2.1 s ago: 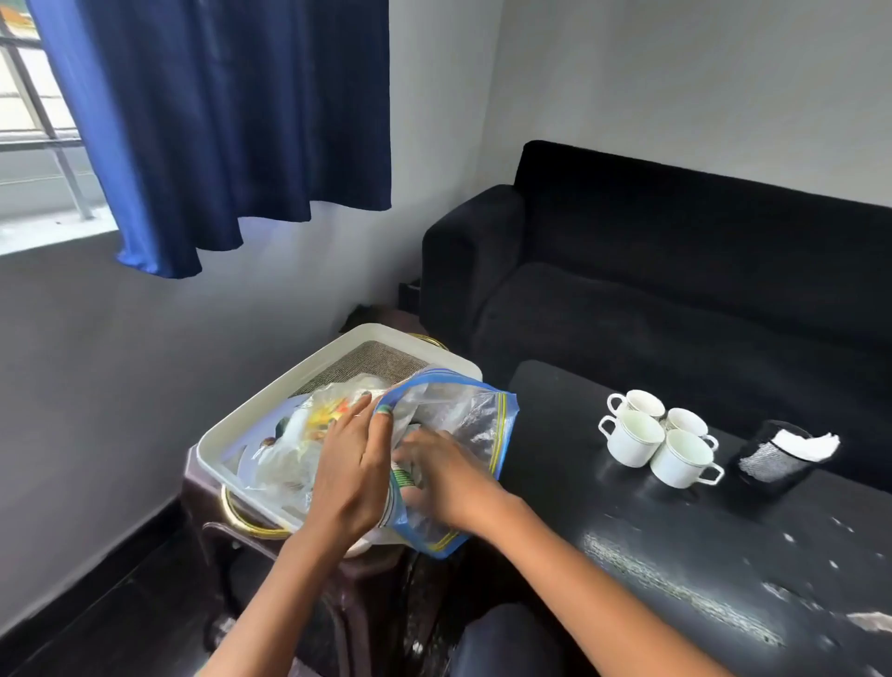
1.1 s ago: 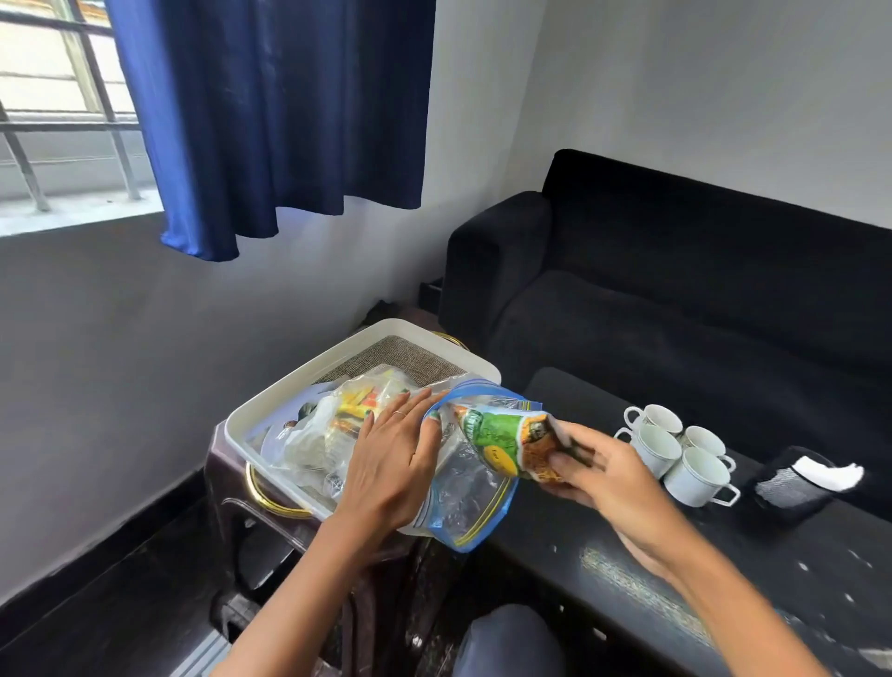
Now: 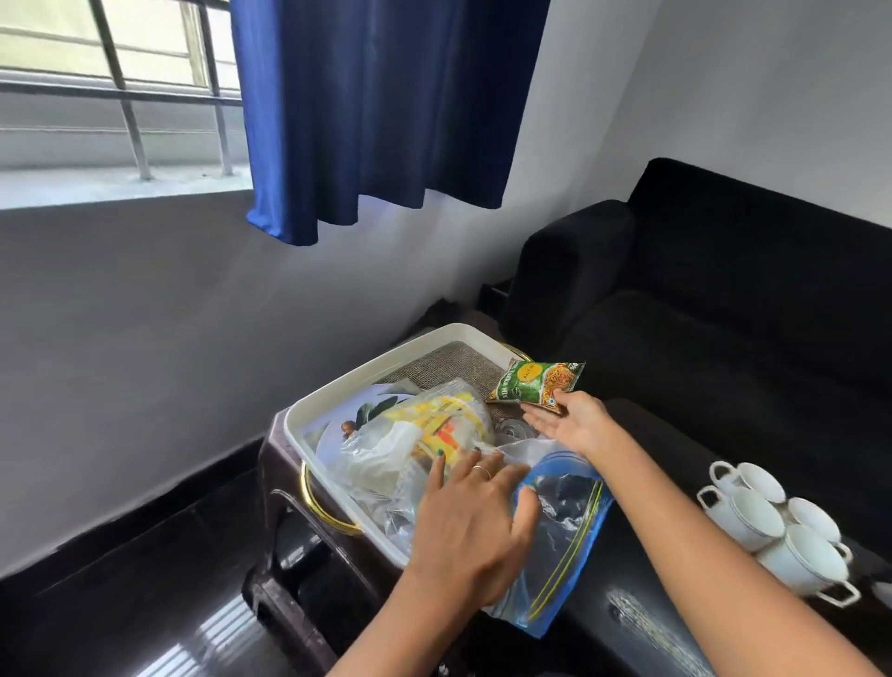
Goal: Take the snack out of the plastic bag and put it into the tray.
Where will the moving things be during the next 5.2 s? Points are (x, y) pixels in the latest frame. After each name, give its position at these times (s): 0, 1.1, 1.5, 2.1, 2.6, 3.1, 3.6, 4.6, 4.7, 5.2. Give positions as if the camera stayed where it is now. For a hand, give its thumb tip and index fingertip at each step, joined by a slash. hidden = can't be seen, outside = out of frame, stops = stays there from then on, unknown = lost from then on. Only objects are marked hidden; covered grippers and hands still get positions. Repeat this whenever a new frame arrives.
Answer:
clear zip bag with blue seal: (495, 489) (499, 480) (499, 487) (499, 498) (504, 500) (507, 500) (505, 493) (480, 468) (459, 448) (398, 405)
yellow snack packet: (443, 423) (443, 423) (443, 423) (425, 448) (510, 499) (455, 481) (436, 458) (842, 507) (839, 504) (594, 432)
brown and orange Mixture packet: hidden hidden hidden hidden hidden hidden hidden (491, 510) (479, 495) (442, 429)
left hand: (533, 480)/(529, 451) (553, 467)/(551, 429) unknown
right hand: (551, 399)/(545, 397) (566, 534)/(557, 540) unknown

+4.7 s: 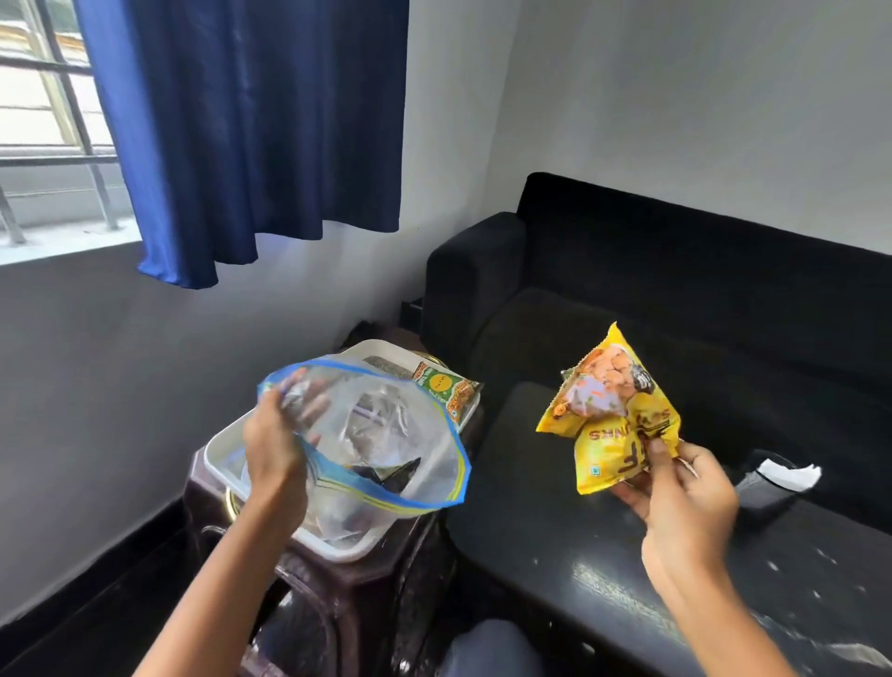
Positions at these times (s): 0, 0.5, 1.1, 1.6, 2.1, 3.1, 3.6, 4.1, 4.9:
clear zip bag with blue seal: (365, 440) (306, 414) (325, 411) (371, 437) (384, 444) (361, 456) (304, 389) (226, 350) (233, 345)
yellow snack packet: (610, 410) (477, 407) (413, 425) (407, 432) stops
brown and orange Mixture packet: (387, 476) (349, 429) (356, 434) (379, 464) (405, 454) (462, 435) (494, 402) (399, 456) (355, 469)
left hand: (277, 385)/(314, 373) (188, 378)/(226, 356) (214, 371)/(261, 352) (322, 374)/(360, 370) (380, 392)/(405, 389) (343, 388)/(372, 386) (170, 353)/(245, 340) (72, 362)/(163, 323) (84, 360)/(176, 326)
right hand: (661, 439)/(654, 439) (517, 420)/(513, 422) (446, 412)/(453, 421) (417, 395)/(404, 404) (376, 470)/(367, 441) (492, 434)/(472, 411) (520, 413)/(498, 410) (421, 469)/(413, 449) (393, 459)/(384, 458)

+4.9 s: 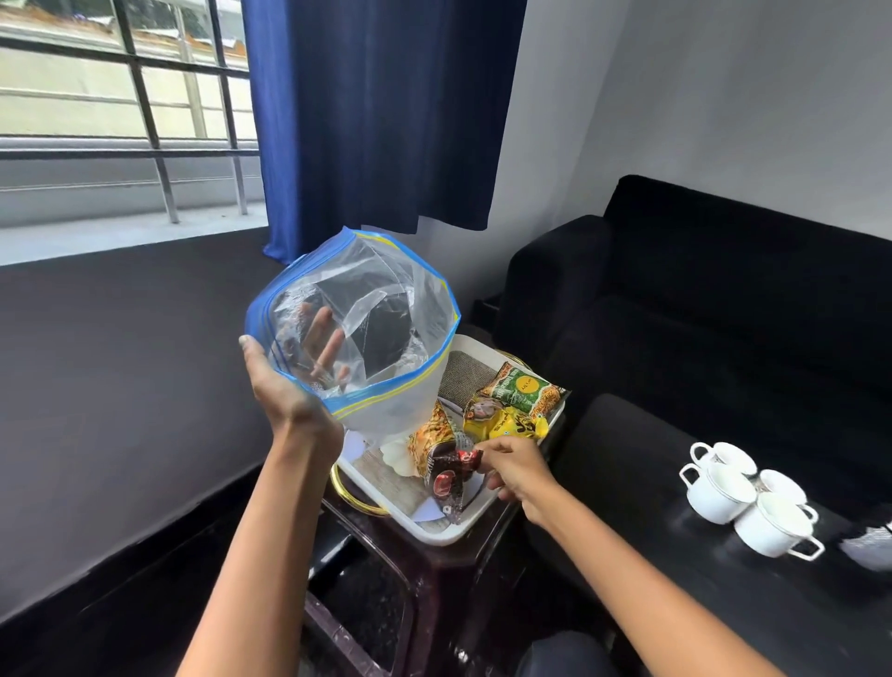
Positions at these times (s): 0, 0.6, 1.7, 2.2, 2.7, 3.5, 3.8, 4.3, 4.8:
clear zip bag with blue seal: (362, 328) (361, 326) (431, 329) (522, 349) (566, 331) (486, 341) (475, 342) (482, 353) (527, 366)
brown and orange Mixture packet: (443, 458) (451, 456) (451, 478) stops
left hand: (246, 329)/(320, 307) (246, 329)/(316, 304) (313, 298)/(394, 282) (476, 307)/(546, 327) (456, 326)/(477, 337) (470, 367)/(448, 337) (447, 368)/(434, 338) (473, 363)/(477, 338) (558, 455)/(527, 342)
right hand: (483, 454)/(474, 452) (471, 429)/(473, 424) (509, 371)/(525, 284) (526, 361)/(551, 328) (588, 338)/(620, 333) (545, 388)/(514, 373) (590, 315)/(577, 286) (502, 362)/(493, 344) (537, 379)/(544, 371)

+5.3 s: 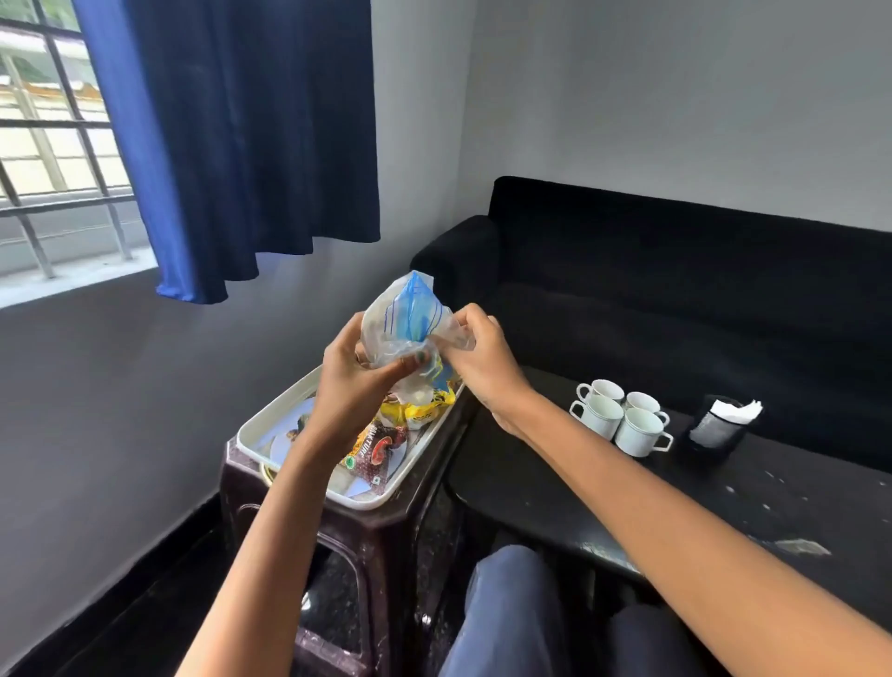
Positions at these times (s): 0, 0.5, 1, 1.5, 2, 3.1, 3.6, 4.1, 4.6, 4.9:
clear zip bag with blue seal: (410, 324) (451, 347) (544, 368) (687, 418) outside outside outside outside outside outside
left hand: (434, 355)/(409, 312) (462, 360)/(452, 329) (512, 356)/(540, 340) (673, 403)/(683, 388) (889, 498)/outside outside outside outside outside outside
right hand: (423, 334)/(443, 336) (463, 376)/(482, 321) (571, 387)/(574, 355) (721, 433)/(720, 416) outside outside outside outside outside outside

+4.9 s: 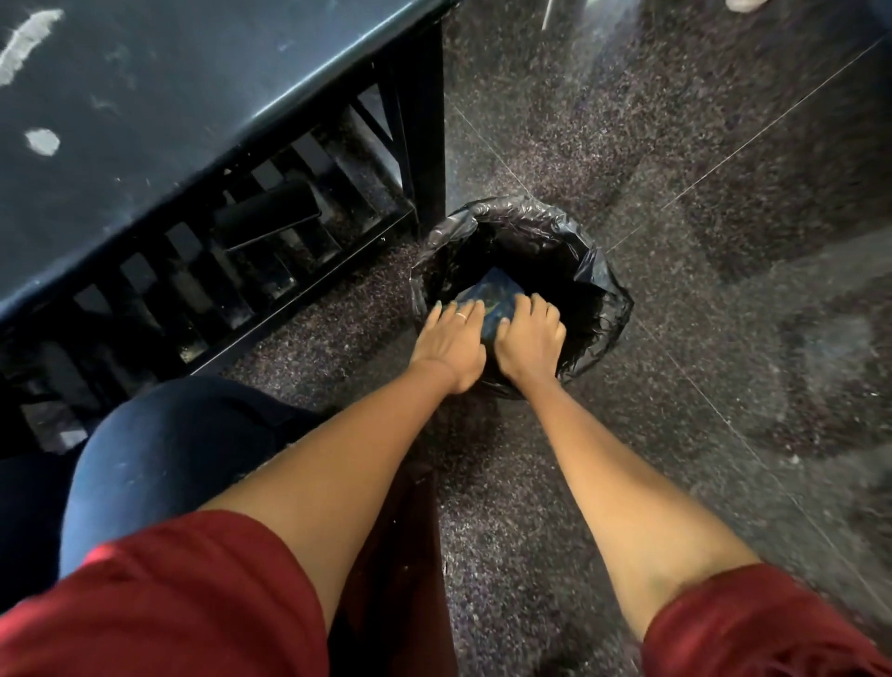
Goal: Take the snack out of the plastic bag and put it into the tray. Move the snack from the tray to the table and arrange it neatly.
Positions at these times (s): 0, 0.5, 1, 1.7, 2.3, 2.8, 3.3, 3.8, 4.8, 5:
left hand: (479, 338)/(475, 292) (472, 282)/(463, 213) (321, 208)/(280, 88) unknown
right hand: (508, 319)/(521, 300) (492, 281)/(531, 233) (352, 200)/(406, 79) unknown

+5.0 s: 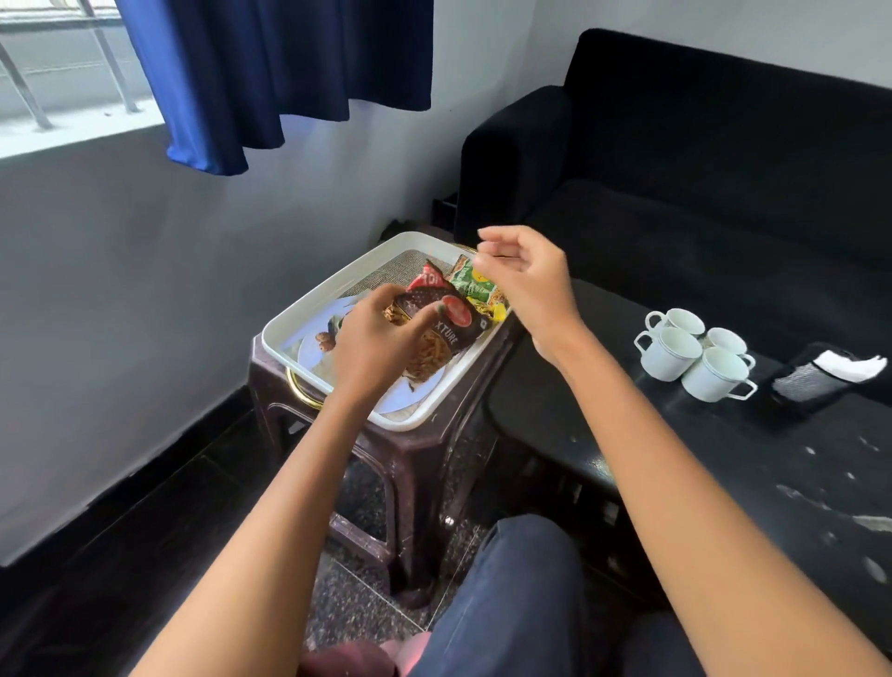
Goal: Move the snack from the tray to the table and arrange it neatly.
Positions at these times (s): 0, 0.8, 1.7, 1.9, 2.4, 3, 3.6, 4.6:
brown and orange Mixture packet: (439, 324) (657, 381) (658, 464) (646, 465) (644, 452) (655, 445) stops
left hand: (443, 295)/(409, 288) (660, 386)/(649, 385) (653, 475)/(647, 453) (645, 474)/(621, 427) (640, 489)/(648, 433) (649, 477)/(659, 416) (507, 336)/(494, 284) (458, 347)/(440, 308)
right hand: (476, 259)/(479, 235) (714, 358)/(699, 356) (675, 482)/(691, 474) (680, 492)/(697, 474) (650, 496)/(658, 447) (656, 485)/(669, 437) (548, 361)/(552, 322) (467, 327)/(470, 314)

